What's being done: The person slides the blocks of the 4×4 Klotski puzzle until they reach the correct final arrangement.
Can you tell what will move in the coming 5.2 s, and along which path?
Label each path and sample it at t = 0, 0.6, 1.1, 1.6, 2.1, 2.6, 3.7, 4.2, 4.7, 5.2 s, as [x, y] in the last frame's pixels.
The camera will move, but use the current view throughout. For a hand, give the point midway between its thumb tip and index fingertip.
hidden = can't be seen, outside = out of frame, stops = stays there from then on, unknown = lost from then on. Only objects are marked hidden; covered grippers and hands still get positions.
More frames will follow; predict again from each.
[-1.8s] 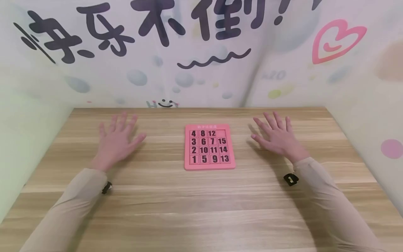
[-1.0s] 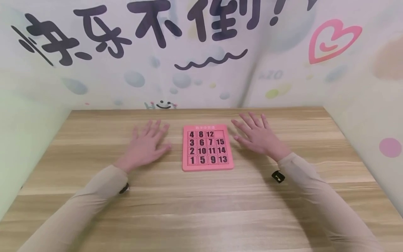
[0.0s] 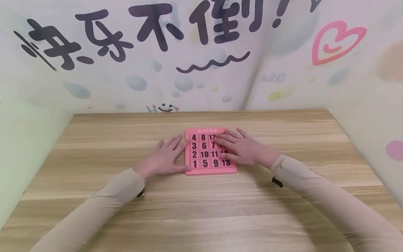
pink number 12 tile: [212, 138] [212, 138] [214, 138] [221, 138] [221, 137] [221, 137] hidden hidden hidden hidden

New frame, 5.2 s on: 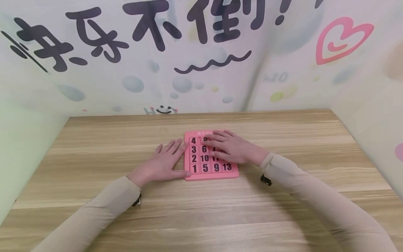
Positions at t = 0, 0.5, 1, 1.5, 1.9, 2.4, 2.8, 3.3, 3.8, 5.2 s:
pink number 4 tile: [193, 141] [193, 141] [193, 141] [193, 141] [193, 141] [193, 141] [193, 141] [193, 141] [194, 141] [203, 140]

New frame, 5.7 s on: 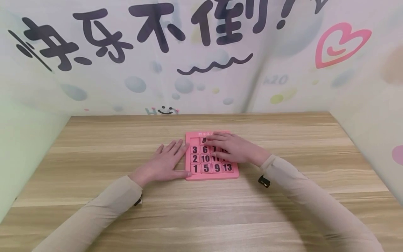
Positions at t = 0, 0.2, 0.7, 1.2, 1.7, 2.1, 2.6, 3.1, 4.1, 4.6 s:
pink number 3 tile: [195, 150] [195, 150] [195, 150] [195, 150] [195, 150] [195, 149] [194, 148] [194, 145] [195, 141] [194, 142]
right hand: [207, 149] [207, 149] [204, 152] [201, 157] unknown

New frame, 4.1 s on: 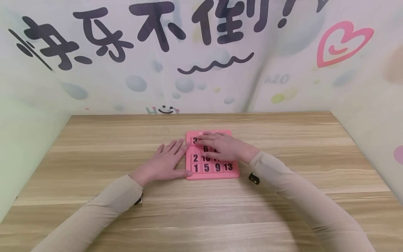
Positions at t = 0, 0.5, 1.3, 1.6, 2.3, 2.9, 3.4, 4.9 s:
pink number 2 tile: [196, 158] [196, 158] [196, 158] [196, 158] [195, 158] [196, 155] [196, 153] [196, 149]
right hand: [198, 148] [199, 147] [201, 159] [201, 164] [201, 168] [201, 165] [202, 162] [201, 158]

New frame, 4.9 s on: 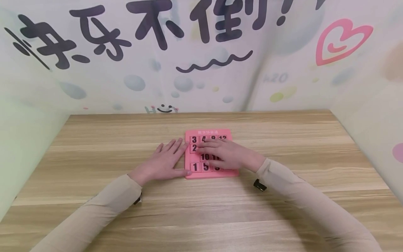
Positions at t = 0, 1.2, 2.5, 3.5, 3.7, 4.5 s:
pink number 1 tile: [195, 167] [195, 167] hidden [195, 157] stops
right hand: [201, 157] [203, 173] unknown

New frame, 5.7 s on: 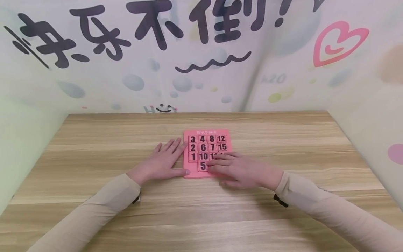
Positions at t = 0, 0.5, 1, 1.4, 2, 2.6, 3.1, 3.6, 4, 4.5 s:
pink number 5 tile: [203, 167] [196, 167] stops
pink number 9 tile: [215, 166] [215, 166] [215, 166] [215, 166] [215, 166] [215, 166] [213, 167] [213, 167] [211, 167] [206, 166]
right hand: [213, 176] [205, 177] [204, 177] [204, 173] [216, 168] [220, 174] [219, 174] [218, 174] [217, 175] [213, 176]

